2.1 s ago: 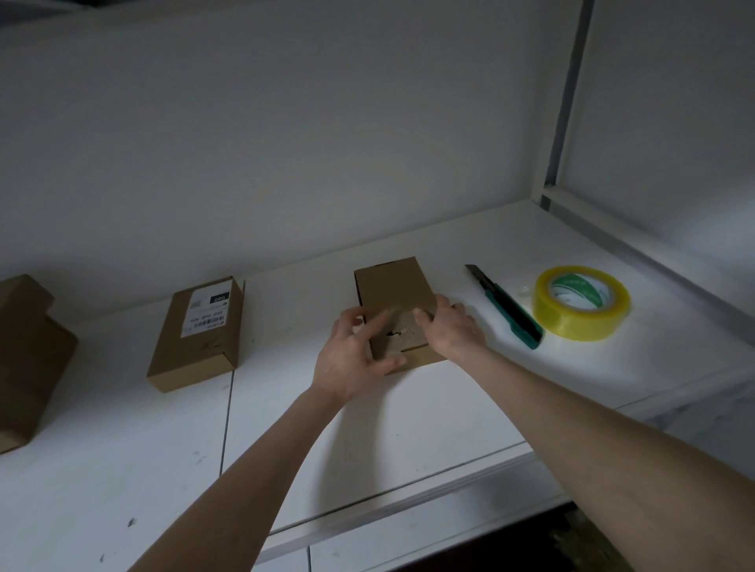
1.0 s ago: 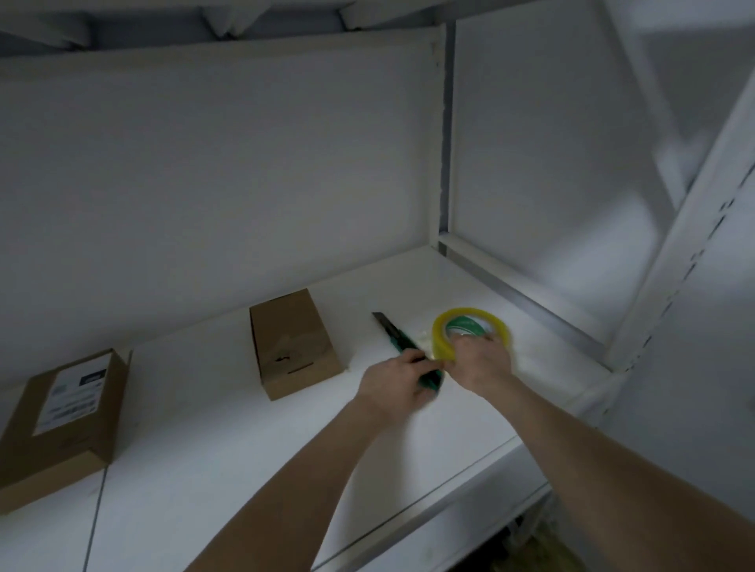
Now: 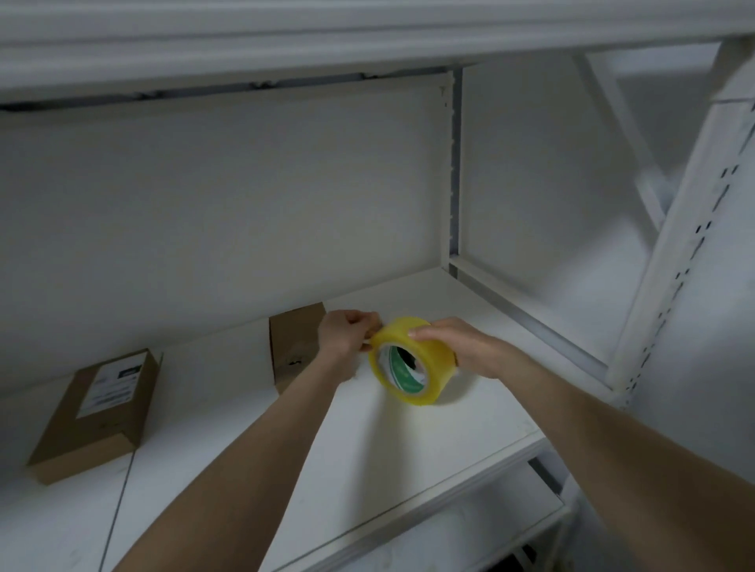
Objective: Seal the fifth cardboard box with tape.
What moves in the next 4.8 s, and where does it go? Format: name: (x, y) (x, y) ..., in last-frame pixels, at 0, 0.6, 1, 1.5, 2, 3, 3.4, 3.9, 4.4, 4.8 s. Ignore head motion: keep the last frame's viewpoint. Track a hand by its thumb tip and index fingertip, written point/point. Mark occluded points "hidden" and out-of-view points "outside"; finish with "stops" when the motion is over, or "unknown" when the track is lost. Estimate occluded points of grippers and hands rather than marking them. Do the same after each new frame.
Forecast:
yellow roll of packing tape: (412, 361) (417, 387) (403, 391) (435, 399) (466, 378) stops
green and black utility knife: (372, 344) (372, 344) (372, 344) (372, 344) (372, 344) (371, 319) (370, 338) (369, 431) (368, 443) (374, 489)
left hand: (375, 315)/(377, 326) (314, 344)/(318, 355) (293, 354)/(296, 366) (284, 353)/(289, 359) (314, 367)/(316, 374) (318, 382)/(314, 387) (317, 384)/(313, 394) (314, 388)/(314, 400) (317, 387)/(311, 398) (322, 394)/(316, 404)
right hand: (403, 337)/(405, 342) (370, 368)/(410, 369) (376, 353)/(406, 363) (389, 365)/(425, 376) (416, 384)/(440, 351) (386, 338)/(397, 334) (390, 328)/(394, 343) (412, 421)/(430, 415) (416, 433)/(422, 410) (400, 427)/(396, 384)

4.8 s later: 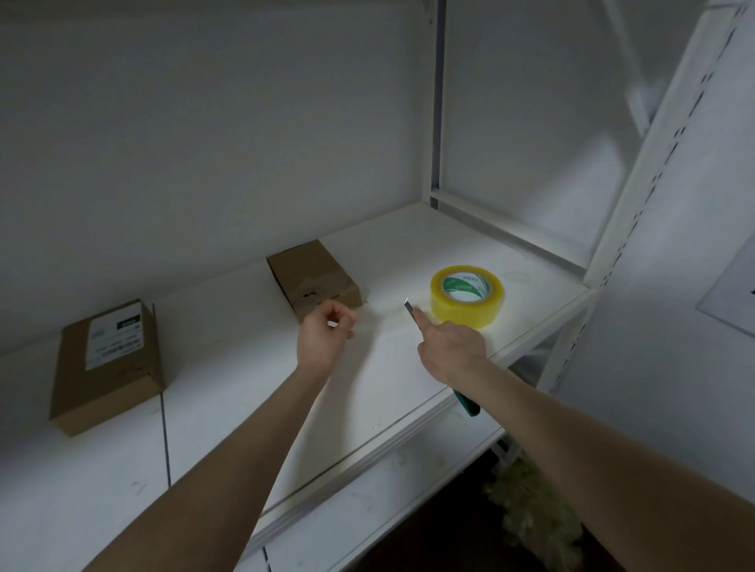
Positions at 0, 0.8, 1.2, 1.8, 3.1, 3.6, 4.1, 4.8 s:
yellow roll of packing tape: (466, 295) (466, 295) (466, 295) (466, 295) (484, 255) stops
green and black utility knife: (445, 363) (454, 348) (451, 343) (458, 335) (476, 277) (478, 279) (482, 285) (500, 301)
cut strip of clear tape: hidden hidden hidden (334, 303) (381, 272) (382, 277) (381, 277) (368, 287)
left hand: (352, 314)/(350, 321) (350, 315)/(345, 324) (346, 313)/(342, 321) (318, 301)/(319, 308) (371, 252)/(369, 259) (372, 253)/(370, 260) (371, 253)/(369, 259) (353, 262)/(350, 269)
right hand: (428, 333)/(417, 298) (432, 327)/(427, 290) (428, 327)/(421, 281) (438, 317)/(436, 301) (477, 295)/(474, 272) (477, 291)/(486, 267) (476, 294)/(490, 270) (385, 310)/(385, 264)

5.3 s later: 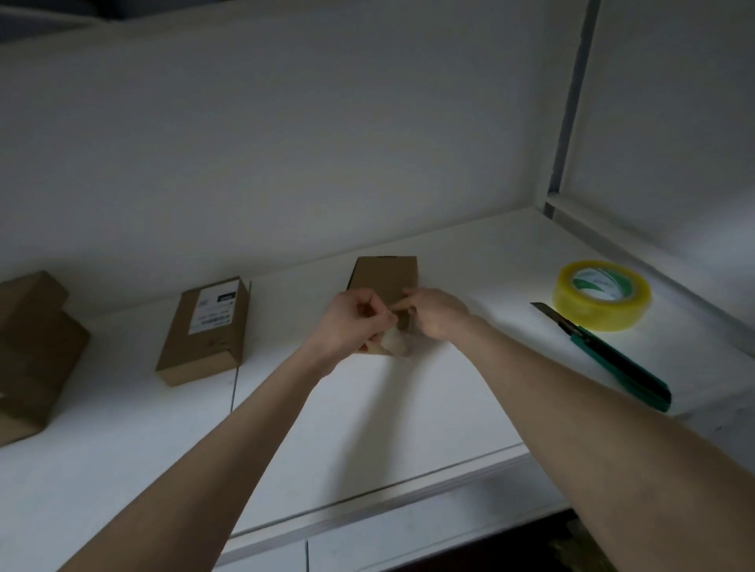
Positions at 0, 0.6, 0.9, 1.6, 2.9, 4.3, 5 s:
cut strip of clear tape: (394, 339) (379, 302) (378, 292) (369, 299) (374, 264) (373, 321) (376, 318)
left hand: (390, 319)/(385, 320) (370, 273)/(358, 278) (378, 244)/(362, 248) (334, 289)/(329, 298) (363, 279)/(370, 287) (336, 320)/(333, 341) (359, 325)/(343, 311)
right hand: (408, 306)/(386, 304) (400, 266)/(402, 271) (407, 262)/(399, 294) (402, 288)/(408, 298) (382, 232)/(396, 239) (394, 307)/(410, 330) (374, 323)/(405, 297)

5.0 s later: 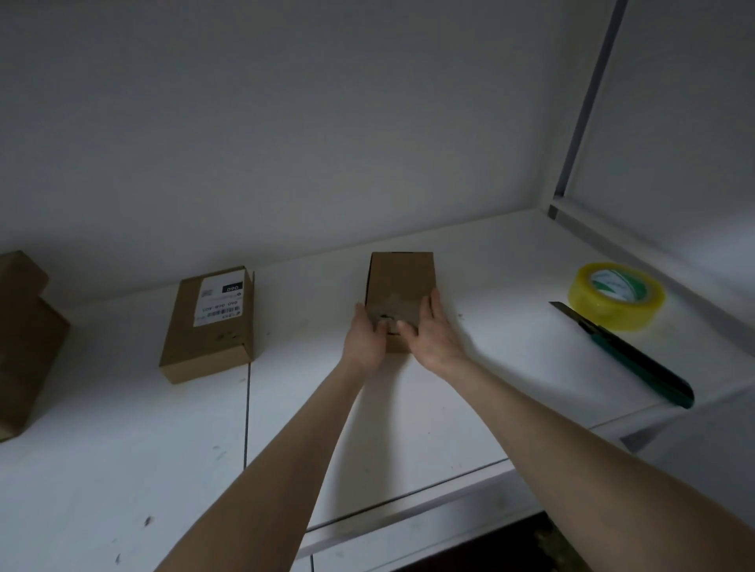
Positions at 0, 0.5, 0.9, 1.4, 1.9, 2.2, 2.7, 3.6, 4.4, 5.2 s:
yellow roll of packing tape: (616, 295) (616, 295) (616, 295) (616, 295) (616, 295) (616, 295) (616, 295) (616, 295) (616, 293) (558, 267)
green and black utility knife: (628, 355) (628, 355) (628, 355) (628, 355) (628, 355) (628, 355) (628, 355) (622, 340) (599, 268) (695, 283)
left hand: (382, 321)/(362, 305) (392, 341)/(371, 293) (401, 353)/(388, 304) (405, 352)/(387, 302) (391, 342)/(382, 302) (390, 345)/(373, 305) (407, 344)/(396, 299) (480, 316)/(483, 276) (537, 305)/(528, 293) (530, 259)/(532, 257)
right hand: (399, 319)/(427, 293) (402, 343)/(399, 293) (400, 356)/(395, 306) (403, 358)/(394, 305) (406, 352)/(410, 300) (405, 349)/(423, 295) (409, 353)/(408, 301) (617, 353)/(620, 339) (616, 317)/(609, 290) (552, 274)/(551, 259)

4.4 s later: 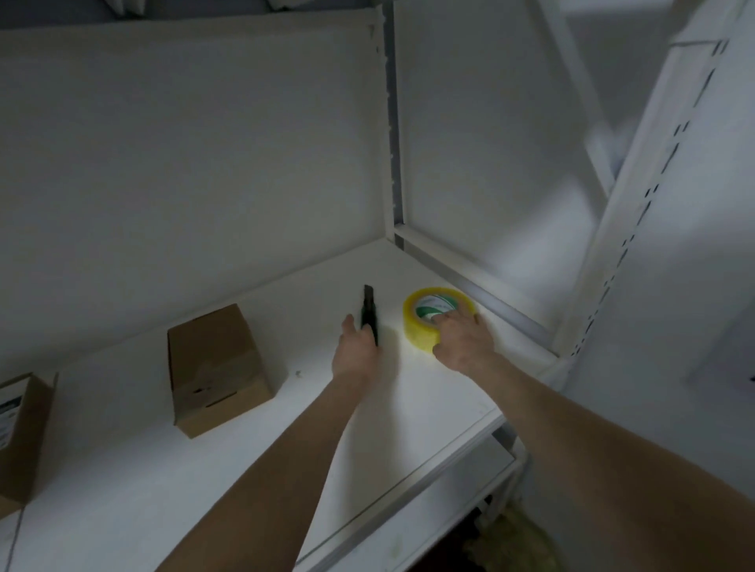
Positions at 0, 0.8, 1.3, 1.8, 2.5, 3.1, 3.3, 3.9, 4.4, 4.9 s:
yellow roll of packing tape: (439, 316) (365, 311) (290, 343) (298, 365) (302, 381) (298, 391) (286, 389) (323, 385) (297, 348) (317, 337)
green and black utility knife: (369, 318) (354, 293) stops
left hand: (370, 345)/(366, 332) (334, 309)/(339, 306) (263, 325)/(261, 344) (221, 335)/(236, 338) (251, 355)/(254, 356) (208, 340)/(214, 364) (181, 347)/(187, 367) (113, 356)/(132, 364) (106, 384)/(118, 390) (101, 402)/(118, 404)
right hand: (440, 341)/(434, 314) (355, 320)/(360, 303) (276, 349)/(286, 329) (260, 351)/(291, 354) (266, 365)/(301, 371) (251, 351)/(300, 365) (259, 342)/(275, 351) (270, 344)/(307, 355) (237, 339)/(278, 321) (246, 339)/(282, 306)

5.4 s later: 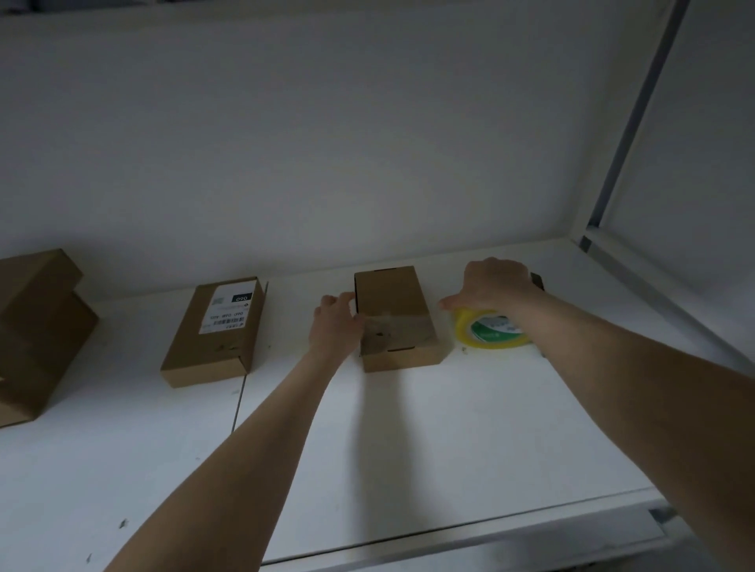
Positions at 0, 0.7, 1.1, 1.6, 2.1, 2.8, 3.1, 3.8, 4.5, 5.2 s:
small plain cardboard box: (396, 318) (405, 319) (408, 323) (398, 334) (386, 344) (404, 347) (435, 351) (388, 282) (394, 343) (382, 333)
yellow roll of packing tape: (493, 322) (498, 330) (493, 337) (502, 353) (494, 355) (508, 357) (518, 366) (513, 345) (460, 366) (431, 352)
left hand: (356, 312)/(353, 295) (362, 309)/(364, 312) (383, 327)/(375, 321) (360, 329)/(362, 330) (334, 337)/(331, 320) (388, 336)/(375, 358) (399, 332)/(398, 355) (340, 286)/(356, 291) (370, 332)/(385, 337) (379, 301)/(371, 314)
right hand: (437, 301)/(476, 293) (440, 306)/(477, 297) (430, 319)/(471, 305) (441, 327)/(479, 312) (434, 336)/(468, 319) (461, 330)/(494, 326) (470, 332)/(508, 335) (459, 287)/(486, 301) (404, 319)/(446, 332) (417, 316)/(434, 332)

